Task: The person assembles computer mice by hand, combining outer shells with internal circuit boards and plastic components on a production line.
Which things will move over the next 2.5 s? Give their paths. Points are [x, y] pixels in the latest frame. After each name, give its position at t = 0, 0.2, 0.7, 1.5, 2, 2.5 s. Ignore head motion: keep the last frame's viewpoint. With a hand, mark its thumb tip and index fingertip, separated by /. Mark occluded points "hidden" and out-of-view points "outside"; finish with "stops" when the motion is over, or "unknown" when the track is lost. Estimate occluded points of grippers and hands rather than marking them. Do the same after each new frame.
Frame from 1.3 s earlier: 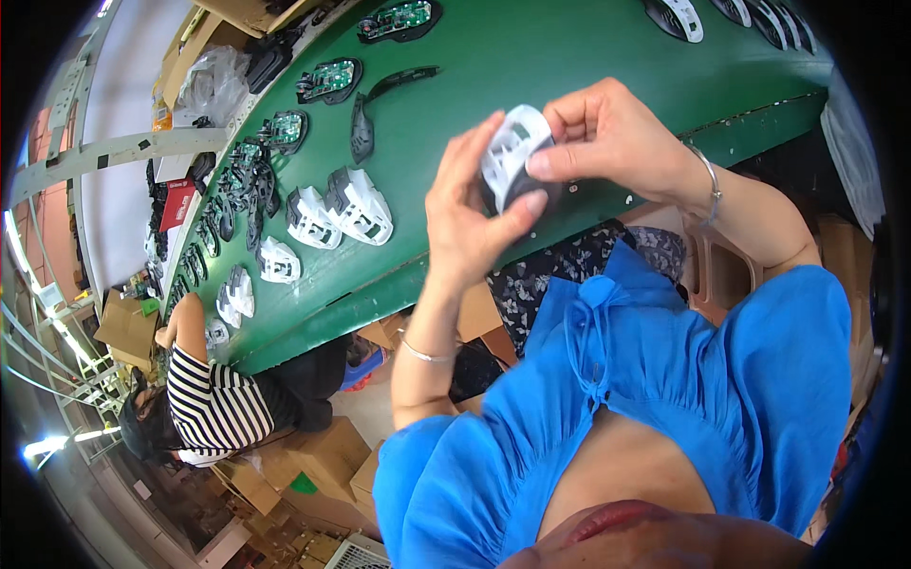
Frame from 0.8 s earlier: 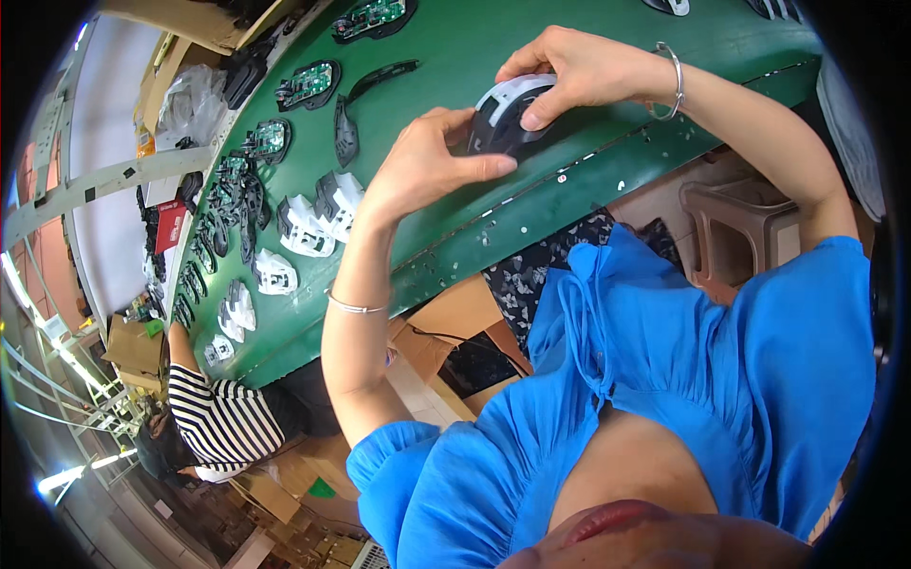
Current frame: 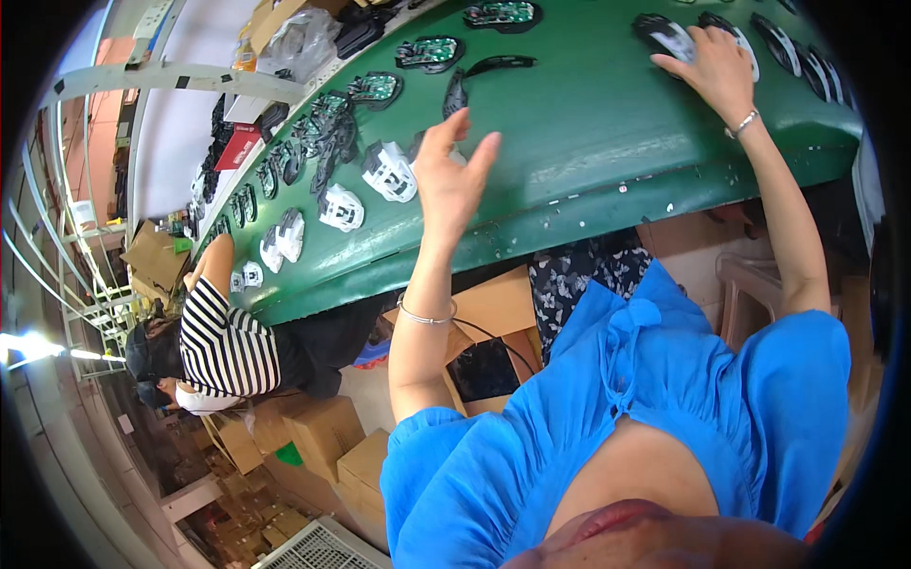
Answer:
white and black assembled mouse shell: [666, 38] [691, 35] stops
white mouse shell frame: [443, 158] [443, 158] [471, 177] [503, 133] [498, 121] [497, 124]
curved black mouse side panel: [498, 63] [498, 63] [516, 88] [591, 62] [528, 125] [536, 124]
left hand: [497, 143]/[469, 111] [418, 125]/[396, 111] [451, 204]/[468, 151] [510, 150]/[506, 121] [459, 112]/[526, 106] [554, 134]/[499, 104]
right hand: [659, 54]/[685, 27] [614, 37]/[615, 17] [533, 83]/[534, 74] [599, 72]/[606, 79] [550, 138]/[564, 133] [567, 158]/[577, 140]

